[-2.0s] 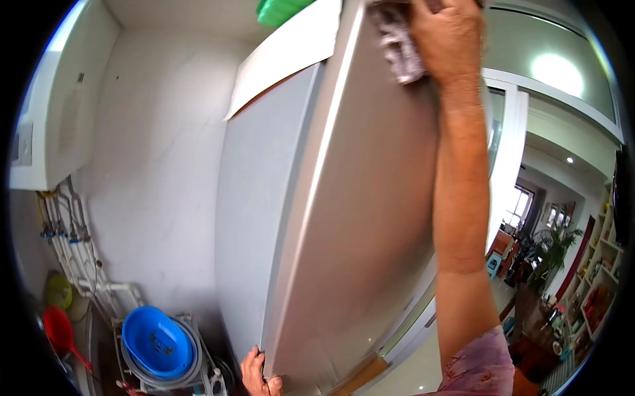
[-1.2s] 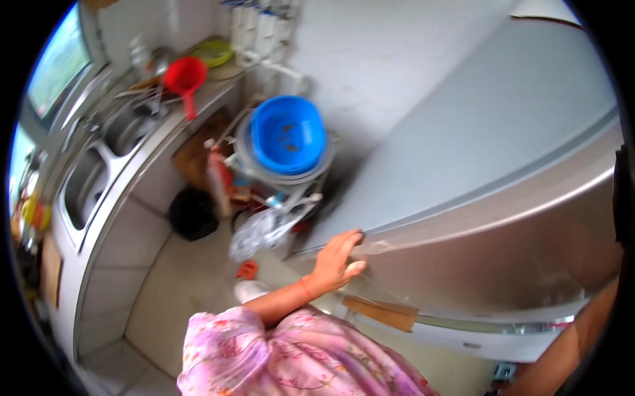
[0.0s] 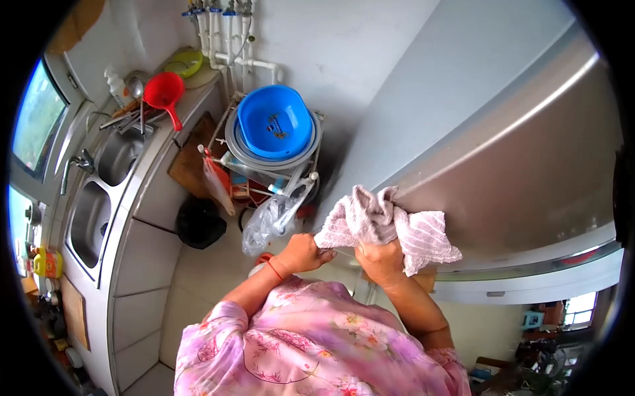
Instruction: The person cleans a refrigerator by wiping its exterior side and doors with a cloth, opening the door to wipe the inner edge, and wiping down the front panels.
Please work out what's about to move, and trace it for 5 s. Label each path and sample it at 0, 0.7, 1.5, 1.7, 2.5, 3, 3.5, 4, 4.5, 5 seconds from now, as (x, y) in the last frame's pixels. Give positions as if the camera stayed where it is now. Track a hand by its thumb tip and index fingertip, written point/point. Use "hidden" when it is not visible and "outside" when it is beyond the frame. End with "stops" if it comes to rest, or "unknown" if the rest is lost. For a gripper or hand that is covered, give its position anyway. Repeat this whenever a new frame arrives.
pale pink cloth: (385, 226) (311, 208) (312, 179) (321, 190) (321, 184) (291, 175) (355, 129) (343, 171) (426, 129) (366, 145)
left hand: (334, 253)/(329, 246) (319, 227)/(328, 212) (274, 188)/(286, 171) (292, 203)/(299, 187) (252, 184)/(265, 173) (312, 175)/(327, 170) (365, 142)/(371, 128) (367, 190)/(370, 180) (422, 160)/(426, 125) (374, 152)/(373, 131)
right hand: (358, 234)/(351, 213) (295, 242)/(300, 208) (345, 178)/(317, 160) (353, 173)/(325, 150) (322, 179)/(316, 155) (235, 225)/(233, 188) (363, 265)/(406, 209) (446, 224)/(492, 229) (431, 207)/(481, 224) (432, 212)/(480, 222)

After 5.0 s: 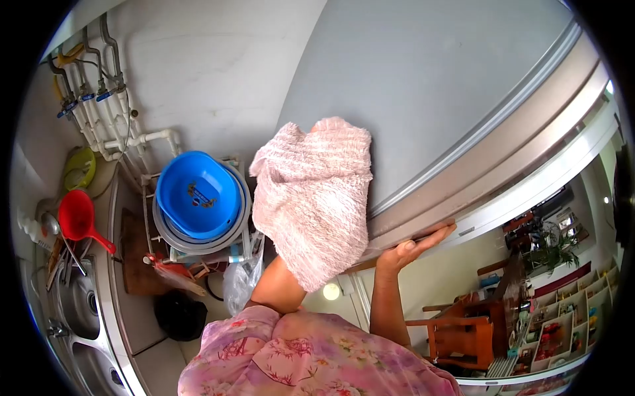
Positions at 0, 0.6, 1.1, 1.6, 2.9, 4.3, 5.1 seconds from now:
pale pink cloth: (315, 196) (353, 153) (293, 190) (280, 244) (264, 261) (333, 175) (321, 184)
left hand: (326, 201)/(313, 178) (386, 160)/(372, 130) (291, 175)/(281, 158) (269, 231)/(274, 221) (246, 263)/(250, 240) (339, 203)/(319, 168) (338, 213)/(306, 184)
right hand: (413, 243)/(450, 225) (412, 247)/(448, 227) (421, 259)/(447, 236) (308, 244)/(311, 221) (280, 262)/(277, 244) (470, 280)/(487, 242) (425, 262)/(440, 237)

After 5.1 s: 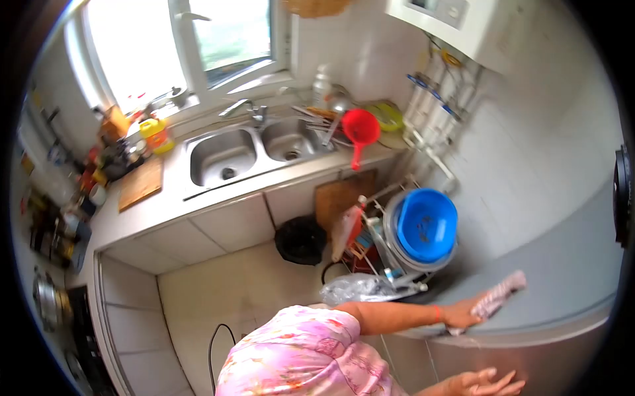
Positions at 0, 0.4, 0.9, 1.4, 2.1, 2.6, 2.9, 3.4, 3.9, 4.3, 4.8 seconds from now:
pale pink cloth: (496, 296) (499, 300) hidden (605, 190) (459, 282) (551, 257) (558, 319) (570, 254) (504, 293) (492, 309) (479, 367)
right hand: (497, 370)/(517, 369) (496, 371)/(516, 376) (498, 367)/(520, 374) (485, 371)/(503, 381) (484, 369)/(500, 377) (480, 368)/(494, 377) (487, 373)/(501, 377) (496, 370)/(515, 378) (500, 367)/(517, 372) (484, 374)/(499, 369) outside

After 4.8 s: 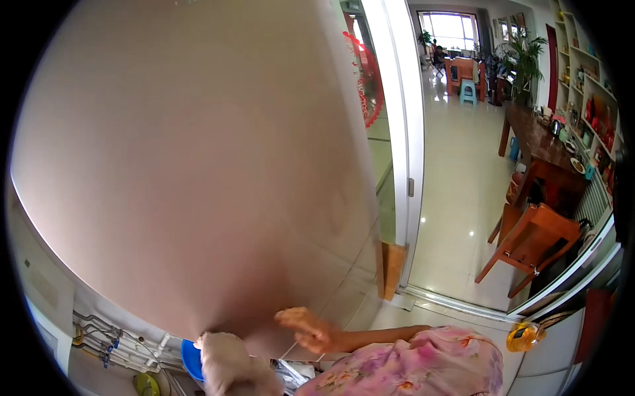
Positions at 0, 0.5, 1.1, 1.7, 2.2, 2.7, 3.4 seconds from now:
pale pink cloth: (234, 368) (259, 288) (252, 288) (282, 78) (173, 4) hidden outside
left hand: (249, 345)/(214, 345) (305, 316)/(264, 305) (196, 364)/(173, 347) (212, 340)/(199, 325) (230, 333)/(194, 318) (220, 338)/(181, 319) (224, 332)/(199, 317)
right hand: (295, 336)/(285, 322) (344, 333)/(307, 307) (236, 347)/(238, 318) (272, 118)/(304, 60) (156, 24)/outside unknown

